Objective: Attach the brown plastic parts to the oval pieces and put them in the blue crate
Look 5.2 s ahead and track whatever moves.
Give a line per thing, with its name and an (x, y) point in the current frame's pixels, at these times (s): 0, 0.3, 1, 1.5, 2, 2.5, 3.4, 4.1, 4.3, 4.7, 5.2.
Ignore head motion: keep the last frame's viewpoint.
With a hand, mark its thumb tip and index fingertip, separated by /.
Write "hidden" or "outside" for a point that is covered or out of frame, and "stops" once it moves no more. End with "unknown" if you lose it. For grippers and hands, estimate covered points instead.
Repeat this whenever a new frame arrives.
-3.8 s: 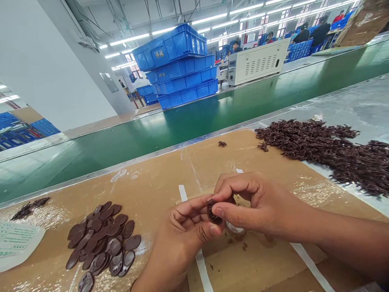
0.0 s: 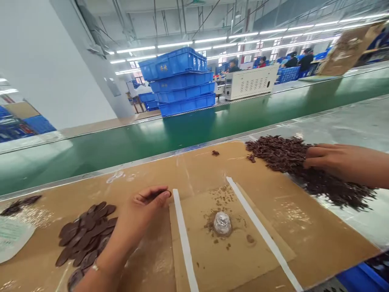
brown oval piece: (167, 192) (165, 193) (154, 189) (156, 190) (156, 187) (161, 187) (175, 195) (200, 216) (200, 216) stops
brown legged plastic part: hidden hidden (216, 197) (218, 217) (217, 218) (222, 214) (224, 200) (206, 209) (205, 211) (205, 218) (203, 219)
left hand: (169, 191)/(166, 190) (172, 192)/(164, 190) (162, 187)/(155, 185) (167, 189)/(162, 184) (166, 192)/(161, 179) (172, 192)/(163, 179) (183, 203)/(175, 184) (212, 230)/(204, 201) (213, 231)/(205, 201) (213, 231)/(206, 205) (215, 229)/(208, 205)

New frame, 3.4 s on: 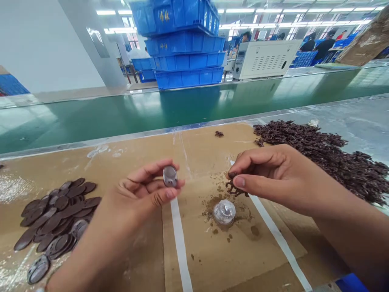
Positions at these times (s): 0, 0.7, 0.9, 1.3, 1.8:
brown oval piece: (170, 176) (203, 205) (203, 206) (203, 208) (203, 210)
brown legged plastic part: (235, 187) (213, 199) (212, 201) (210, 209) (208, 209)
left hand: (180, 186)/(171, 163) (219, 226)/(209, 187) (221, 227)/(211, 187) (223, 228)/(210, 191) (225, 226)/(214, 192)
right hand: (229, 183)/(232, 186) (220, 203)/(209, 202) (216, 204)/(208, 205) (217, 211)/(210, 213) (211, 212)/(214, 222)

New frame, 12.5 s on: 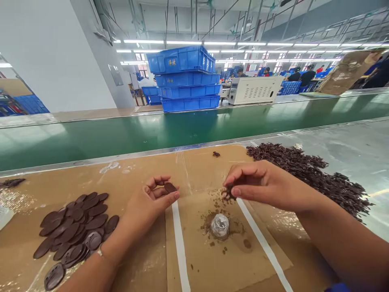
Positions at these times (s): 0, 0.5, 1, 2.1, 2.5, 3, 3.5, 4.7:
brown oval piece: (170, 188) (174, 189) (173, 189) (197, 209) (200, 213) stops
brown legged plastic part: (229, 193) (217, 218) (221, 216) (214, 201) (205, 210) (205, 214) (204, 217) (201, 214)
left hand: (181, 191)/(169, 181) (183, 197)/(174, 184) (182, 197)/(176, 182) (203, 221)/(197, 196) (207, 230)/(201, 202) (210, 231)/(203, 204) (211, 236)/(204, 207) (206, 227)/(203, 207)
right hand: (228, 192)/(225, 190) (221, 222)/(216, 221) (225, 218)/(220, 220) (218, 200)/(214, 197) (211, 211)/(203, 206) (209, 216)/(204, 216) (210, 218)/(208, 219) (202, 216)/(205, 224)

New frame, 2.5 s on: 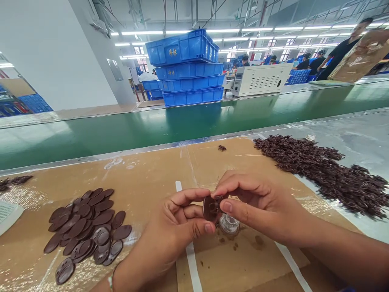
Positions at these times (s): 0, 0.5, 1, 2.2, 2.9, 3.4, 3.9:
left hand: (218, 226)/(209, 196) (221, 228)/(211, 198) (222, 233)/(213, 201) (216, 223)/(211, 202) stops
right hand: (222, 207)/(213, 201) (220, 212)/(214, 211) (220, 214)/(218, 214) (211, 212)/(215, 219) stops

